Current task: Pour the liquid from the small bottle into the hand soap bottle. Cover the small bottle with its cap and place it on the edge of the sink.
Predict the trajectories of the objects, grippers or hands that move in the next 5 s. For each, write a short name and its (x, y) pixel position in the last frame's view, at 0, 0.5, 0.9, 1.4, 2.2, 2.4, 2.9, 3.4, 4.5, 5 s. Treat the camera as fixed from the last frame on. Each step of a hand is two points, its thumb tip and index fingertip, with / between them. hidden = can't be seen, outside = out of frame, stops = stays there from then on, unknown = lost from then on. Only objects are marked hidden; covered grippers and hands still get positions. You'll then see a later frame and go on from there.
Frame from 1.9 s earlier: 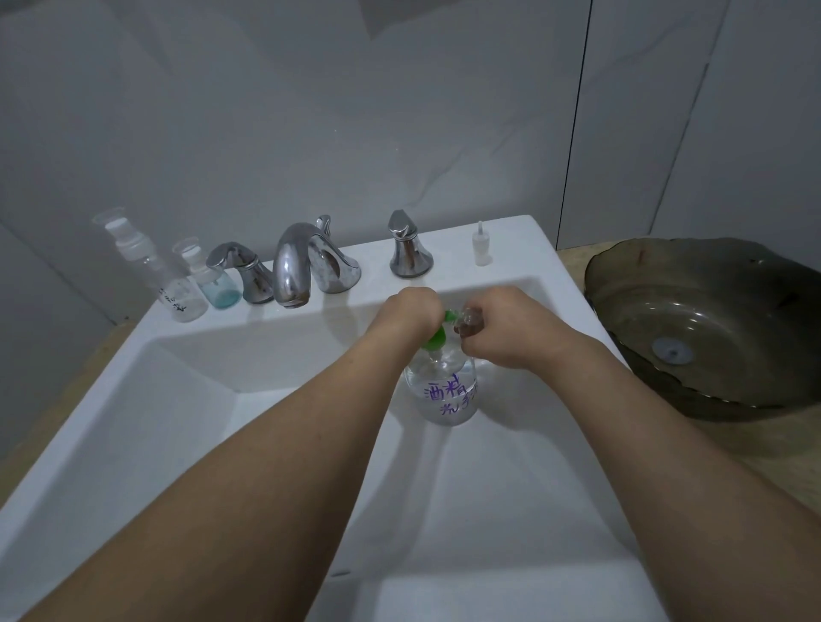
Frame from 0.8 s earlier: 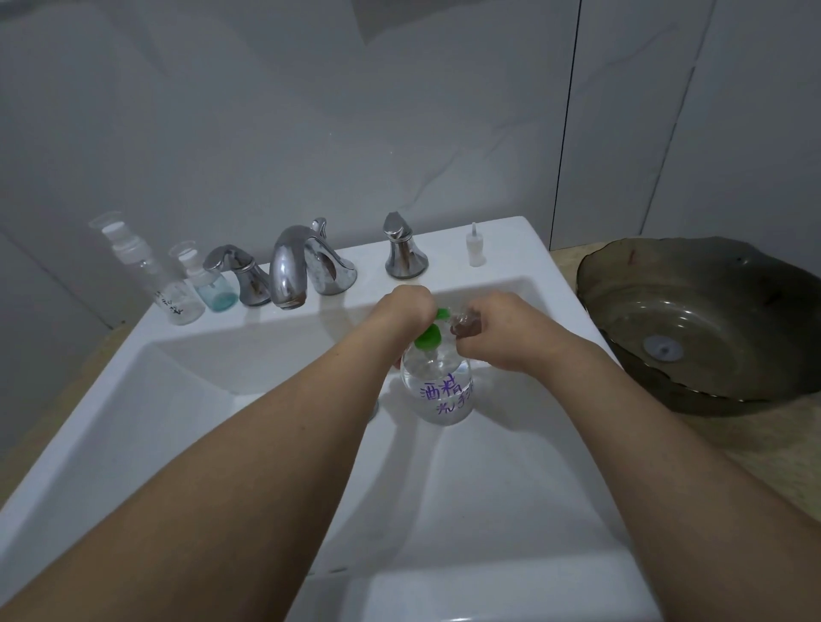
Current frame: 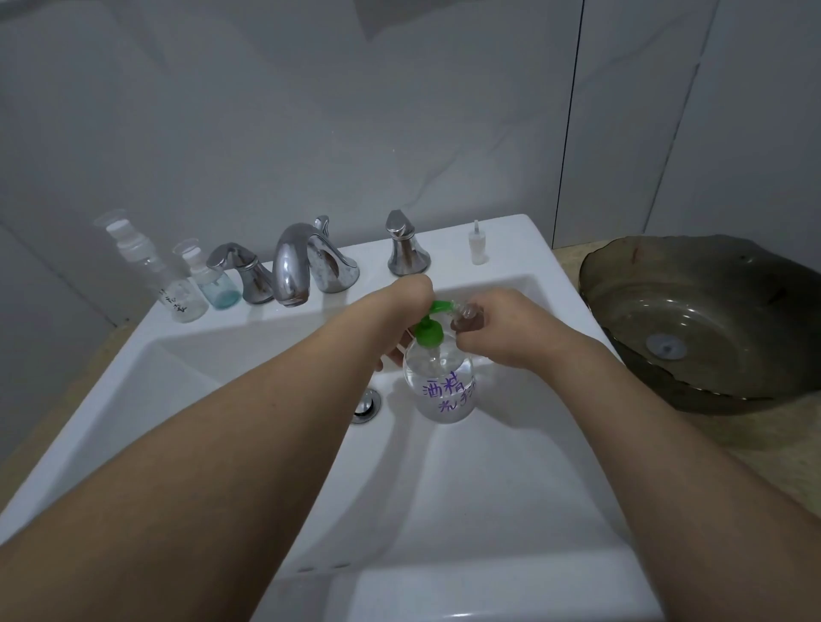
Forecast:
small clear spray bottle: (470, 317) (467, 320) (468, 320) (467, 320) (467, 322) (473, 326) (516, 273) (563, 252) (488, 283) (475, 295)
slim white spray cap: (477, 245) (477, 245) (477, 245) (477, 245) (477, 245) (477, 245) (477, 245) hidden (431, 207) (428, 226)
left hand: (419, 302)/(432, 336) (414, 309)/(428, 328) (417, 311)/(428, 326) (415, 314)/(426, 331) (416, 312)/(428, 329) (417, 301)/(426, 327) (430, 272)/(436, 296) (460, 207)/(479, 198) (428, 218)/(431, 195) (437, 219)/(431, 191)
right hand: (462, 337)/(468, 337) (461, 339)/(468, 338) (464, 341)/(468, 340) (460, 342)/(461, 338) (461, 343)/(458, 338) (468, 345)/(465, 344) (490, 280)/(488, 281) (535, 251)/(536, 264) (464, 291)/(476, 308) (460, 308)/(480, 320)

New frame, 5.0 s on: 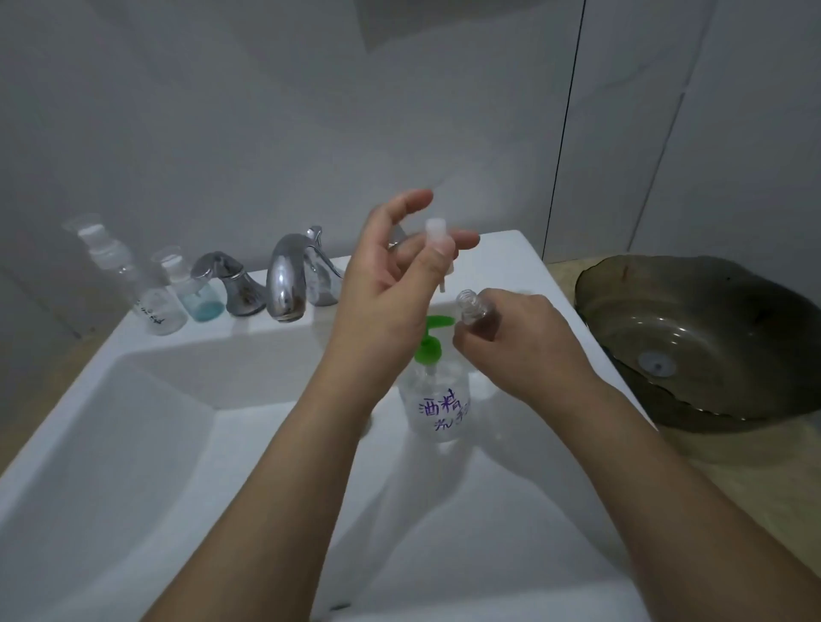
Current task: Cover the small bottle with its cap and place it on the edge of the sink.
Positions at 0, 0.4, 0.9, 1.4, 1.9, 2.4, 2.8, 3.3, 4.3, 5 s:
slim white spray cap: (437, 244) (445, 269) (430, 284) (451, 304) (449, 298) (447, 298) (450, 300) (454, 304) (455, 307) (445, 303)
left hand: (448, 236)/(442, 208) (446, 258)/(449, 249) (436, 277)/(432, 278) (457, 283)/(436, 297) (450, 299)/(459, 283) (456, 294)/(461, 292) (449, 292)/(454, 290) (446, 276)/(448, 285) (452, 283)/(450, 290) (456, 303)/(457, 301)
right hand: (462, 325)/(483, 338) (468, 327)/(491, 338) (470, 327)/(489, 331) (469, 327)/(479, 328) (470, 324)/(479, 325) (468, 324)/(477, 323) (468, 323)/(477, 324) (466, 324)/(471, 322) (467, 321)/(472, 321) (463, 315)/(464, 317)

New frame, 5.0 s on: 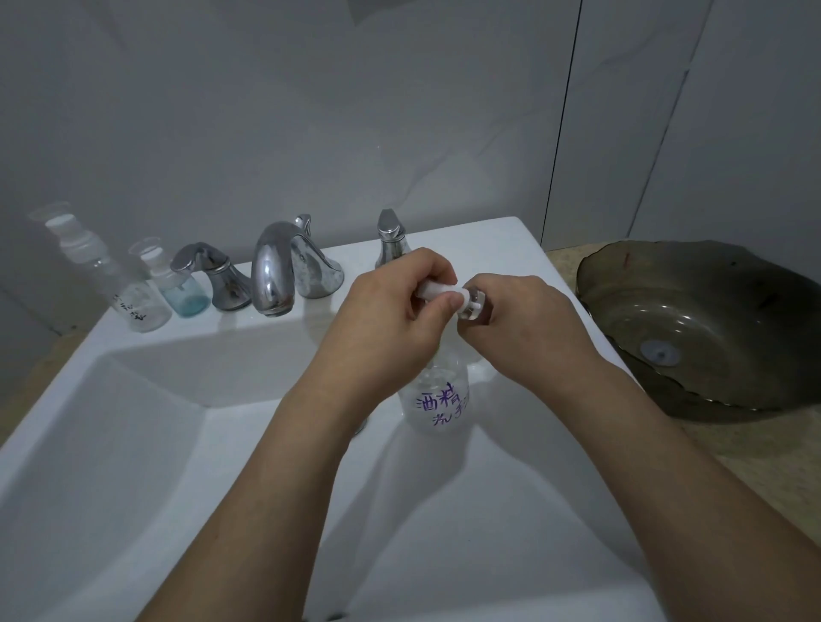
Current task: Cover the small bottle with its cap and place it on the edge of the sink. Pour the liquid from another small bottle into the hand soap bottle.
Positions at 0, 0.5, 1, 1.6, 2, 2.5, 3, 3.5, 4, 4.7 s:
small clear spray bottle: (475, 305) (525, 257) (501, 215) (491, 228) (457, 233) (446, 238) stops
slim white spray cap: (443, 294) (523, 214) (506, 175) (492, 188) (458, 195) (444, 198) stops
left hand: (455, 293)/(455, 291) (417, 275)/(429, 274) (427, 281)/(435, 292) (424, 282)/(433, 294) (423, 280)/(433, 287) (418, 276)/(429, 285) (401, 307)/(400, 287) (187, 421)/(199, 396) (114, 361)/(120, 333) (146, 296)/(128, 236)
right hand: (461, 306)/(462, 308) (504, 262)/(515, 253) (483, 208)/(491, 214) (472, 227)/(487, 222) (441, 234)/(453, 234) (433, 254)/(452, 226) (474, 288)/(503, 235) (269, 407)/(286, 354) (191, 356)/(201, 313) (231, 350)/(247, 307)

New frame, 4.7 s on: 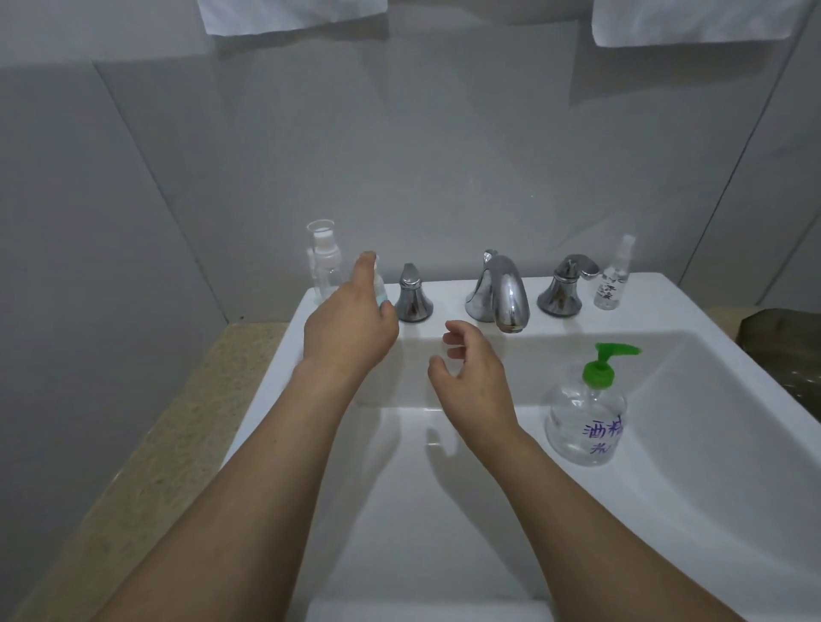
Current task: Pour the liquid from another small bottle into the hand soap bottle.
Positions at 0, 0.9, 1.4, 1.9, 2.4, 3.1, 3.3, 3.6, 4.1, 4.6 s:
small blue-tinted bottle: (381, 294) (373, 295) (369, 295) (393, 324) (453, 423) (448, 416) (444, 399) (448, 406) (439, 397) (469, 381)
white pump cap with clear cover: hidden hidden hidden hidden (425, 402) (414, 404) (412, 397) (414, 406) (400, 403) (389, 370)
left hand: (377, 301)/(371, 252) (377, 305)/(370, 295) (385, 325)/(376, 314) (383, 337)/(384, 321) (426, 416)/(441, 388) (432, 414)/(427, 402) (423, 379)/(406, 406) (426, 396)/(422, 381) (409, 384)/(406, 415) (394, 351)/(401, 380)
right hand: (436, 356)/(446, 321) (438, 355)/(447, 320) (440, 357)/(448, 319) (440, 366)/(450, 326) (439, 436)/(449, 410) (429, 438)/(440, 403) (423, 426)/(439, 389) (430, 432)/(440, 393) (427, 424)/(434, 384) (454, 402)/(458, 370)

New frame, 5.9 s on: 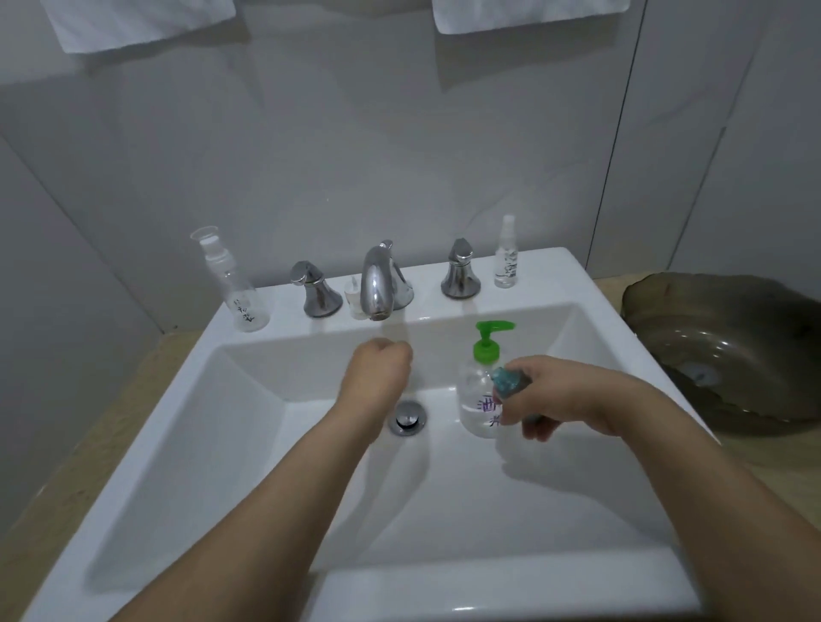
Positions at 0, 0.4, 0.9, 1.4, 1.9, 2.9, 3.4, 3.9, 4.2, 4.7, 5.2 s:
small blue-tinted bottle: (512, 383) (537, 333) (525, 332) (529, 331) (528, 336) (526, 329) (523, 336) (524, 332) stops
left hand: (400, 354)/(406, 361) (479, 301)/(501, 326) (492, 309)/(513, 338) (506, 317)/(524, 339) (504, 326)/(521, 344) (489, 312)/(495, 339) unknown
right hand: (503, 419)/(498, 405) (534, 353)/(537, 340) (519, 350)/(523, 334) (525, 347)/(525, 330) (528, 354)/(526, 337) (526, 345)/(523, 325) (523, 353)/(520, 333) (524, 352)/(531, 339) (525, 343)/(526, 326) stops

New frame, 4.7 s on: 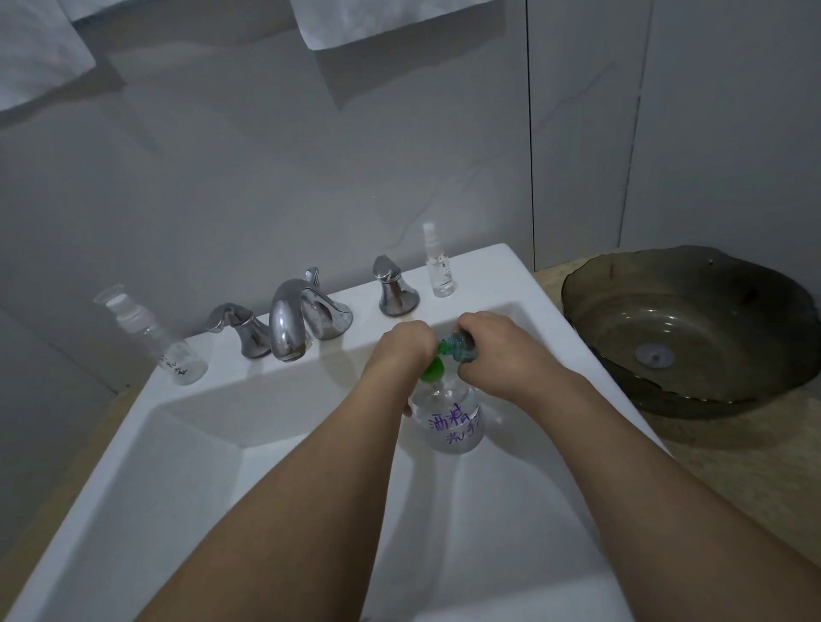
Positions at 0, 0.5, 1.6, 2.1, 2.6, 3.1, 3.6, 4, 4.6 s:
left hand: (415, 357)/(428, 362) (416, 344)/(429, 370) (417, 352)/(427, 353) (419, 338)/(435, 370) (420, 356)/(427, 356) (416, 341)/(421, 352) (410, 341)/(426, 355) (422, 352)/(430, 352) (418, 330)/(435, 364)
right hand: (466, 362)/(463, 347) (466, 359)/(461, 341) (466, 362)/(462, 346) (461, 350)/(456, 333) (467, 362)/(467, 349) (463, 361)/(462, 348) (461, 351)/(455, 332) (468, 358)/(463, 344) (460, 349)/(453, 330)

